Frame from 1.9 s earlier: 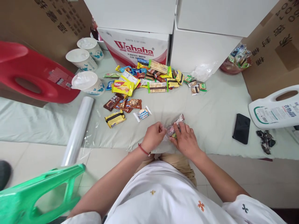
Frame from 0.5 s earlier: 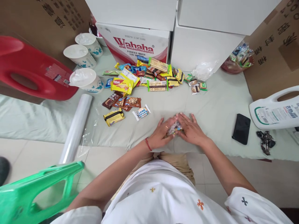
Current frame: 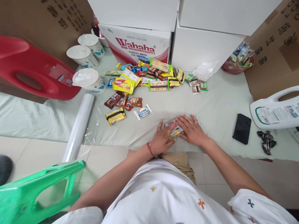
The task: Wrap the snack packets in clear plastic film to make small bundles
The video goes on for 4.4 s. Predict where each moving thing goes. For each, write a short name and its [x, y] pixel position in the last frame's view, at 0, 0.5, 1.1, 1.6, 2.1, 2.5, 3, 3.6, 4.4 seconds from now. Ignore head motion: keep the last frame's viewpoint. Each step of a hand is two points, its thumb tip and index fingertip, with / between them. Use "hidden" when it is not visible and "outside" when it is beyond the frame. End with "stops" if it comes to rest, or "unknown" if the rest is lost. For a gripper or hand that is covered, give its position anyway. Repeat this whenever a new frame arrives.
film-wrapped bundle of mixed snacks: [175, 129] [177, 131] [180, 126] [210, 122] hidden hidden hidden hidden hidden
roll of clear plastic film: [79, 128] [79, 128] [79, 128] [79, 128] [79, 128] [79, 128] [76, 131] [109, 138] [128, 147]
left hand: [175, 139]/[178, 122] [174, 134]/[177, 127] [182, 127]/[179, 124] [177, 129]/[178, 129] [143, 140]/[133, 147] [58, 142]/[55, 149] [87, 138]/[81, 142] [117, 149]/[121, 144] [130, 131]/[141, 126]
right hand: [179, 134]/[176, 120] [177, 135]/[174, 125] [184, 126]/[181, 124] [212, 123]/[212, 124] unknown

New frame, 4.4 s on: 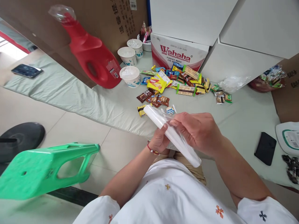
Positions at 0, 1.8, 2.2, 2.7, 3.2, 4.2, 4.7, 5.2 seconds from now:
roll of clear plastic film: [172, 135] [170, 131] [167, 131] [165, 137] [118, 122] [119, 111] stops
large sheet of clear film: [164, 116] [203, 133] [201, 134] [198, 133] [202, 134] [193, 130] [197, 133] [197, 133]
yellow snack packet with dark stripe: [206, 84] [206, 84] [206, 84] [206, 84] [206, 84] [206, 84] [206, 84] [213, 86]
left hand: [167, 123]/[171, 121] [175, 120]/[170, 120] [175, 120]/[167, 120] [172, 122]/[166, 125] [127, 110]/[118, 112] [192, 117]/[192, 112] [187, 123]/[189, 113] [187, 122]/[189, 113]
right hand: [174, 120]/[177, 127] [252, 122]/[248, 124] [190, 124]/[191, 115] [191, 124]/[191, 115] [193, 124]/[194, 115] [194, 124]/[196, 113] [216, 92]/[214, 96] [207, 88]/[212, 86]

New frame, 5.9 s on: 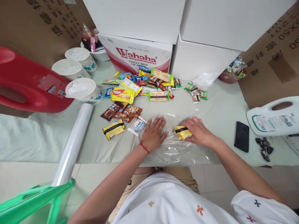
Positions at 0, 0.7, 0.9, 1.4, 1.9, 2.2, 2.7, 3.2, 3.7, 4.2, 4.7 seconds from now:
large sheet of clear film: [181, 138] [181, 139] [182, 140] [179, 145] [179, 144] [178, 138] [183, 131] [188, 129] [170, 138] [174, 130] [176, 129]
yellow snack packet with dark stripe: [183, 132] [182, 134] [182, 134] [182, 134] [183, 137] [181, 135] [186, 132] [187, 132] [173, 135] [176, 131] [178, 129]
left hand: [167, 132]/[167, 120] [166, 118]/[168, 116] [166, 121]/[169, 122] [178, 148]/[171, 148] [173, 147]/[177, 141] [172, 144]/[178, 140] [184, 140]/[188, 132] [181, 140]/[186, 133] [167, 141]/[165, 132] [174, 131]/[171, 133] [174, 132]/[174, 123]
right hand: [182, 139]/[181, 127] [185, 116]/[184, 115] [194, 122]/[192, 123] [197, 152]/[193, 146] [199, 156]/[194, 157] [188, 126]/[188, 129] [190, 124]/[190, 124] [195, 122]/[197, 124] [178, 131]/[175, 131] [176, 150]/[173, 138] [179, 135]/[183, 139]

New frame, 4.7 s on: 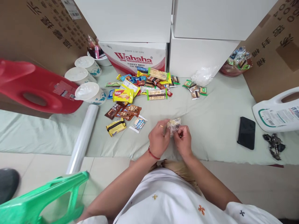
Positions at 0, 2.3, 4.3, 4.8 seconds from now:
white paper cup with teal print: [90, 93] [86, 87] [221, 91] [205, 115]
left hand: [170, 128]/[170, 120] [97, 88]/[96, 95] [123, 137]/[125, 137] [92, 97]/[91, 94]
right hand: [176, 131]/[179, 134] [209, 121]/[209, 119] [238, 83]/[222, 81] [217, 117]/[225, 106]

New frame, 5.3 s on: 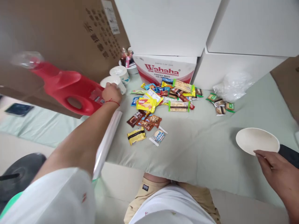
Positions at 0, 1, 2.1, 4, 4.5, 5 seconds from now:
white paper cup with teal print: [257, 143] [279, 73] stops
white paper cup with teal print: [126, 103] [177, 157] [199, 162] [266, 82] stops
white paper cup with teal print: [120, 74] [120, 74] [120, 74] [120, 74] [118, 74] [162, 114]
crumpled wad of plastic film: hidden [176, 155] hidden [186, 124] stops
crumpled wad of plastic film: hidden [117, 74] [117, 74] [117, 74] [137, 92] [160, 112]
right hand: [257, 155]/[249, 149] [237, 136]/[224, 137] [217, 163]/[201, 149] [250, 112]/[248, 109] unknown

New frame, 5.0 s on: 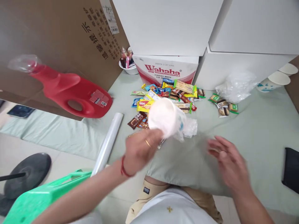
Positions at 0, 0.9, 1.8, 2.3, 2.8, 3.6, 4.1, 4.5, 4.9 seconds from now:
white paper cup with teal print: [165, 119] [212, 170] [242, 165] outside outside stops
small piece of clear film: [179, 134] [179, 134] [179, 134] [179, 134] [179, 134] [183, 140] [192, 152] [191, 152] [182, 155]
crumpled wad of plastic film: [162, 116] hidden [211, 104] stops
left hand: [158, 137]/[164, 132] [201, 170]/[204, 163] [231, 180]/[225, 180] [194, 160]/[196, 166] [154, 153]/[150, 164] [177, 146]/[176, 148] [190, 167]/[183, 156] [189, 155]/[191, 155] [170, 153]/[169, 154]
right hand: [225, 155]/[218, 141] [218, 166]/[206, 151] [257, 184]/[261, 163] [298, 106]/outside unknown

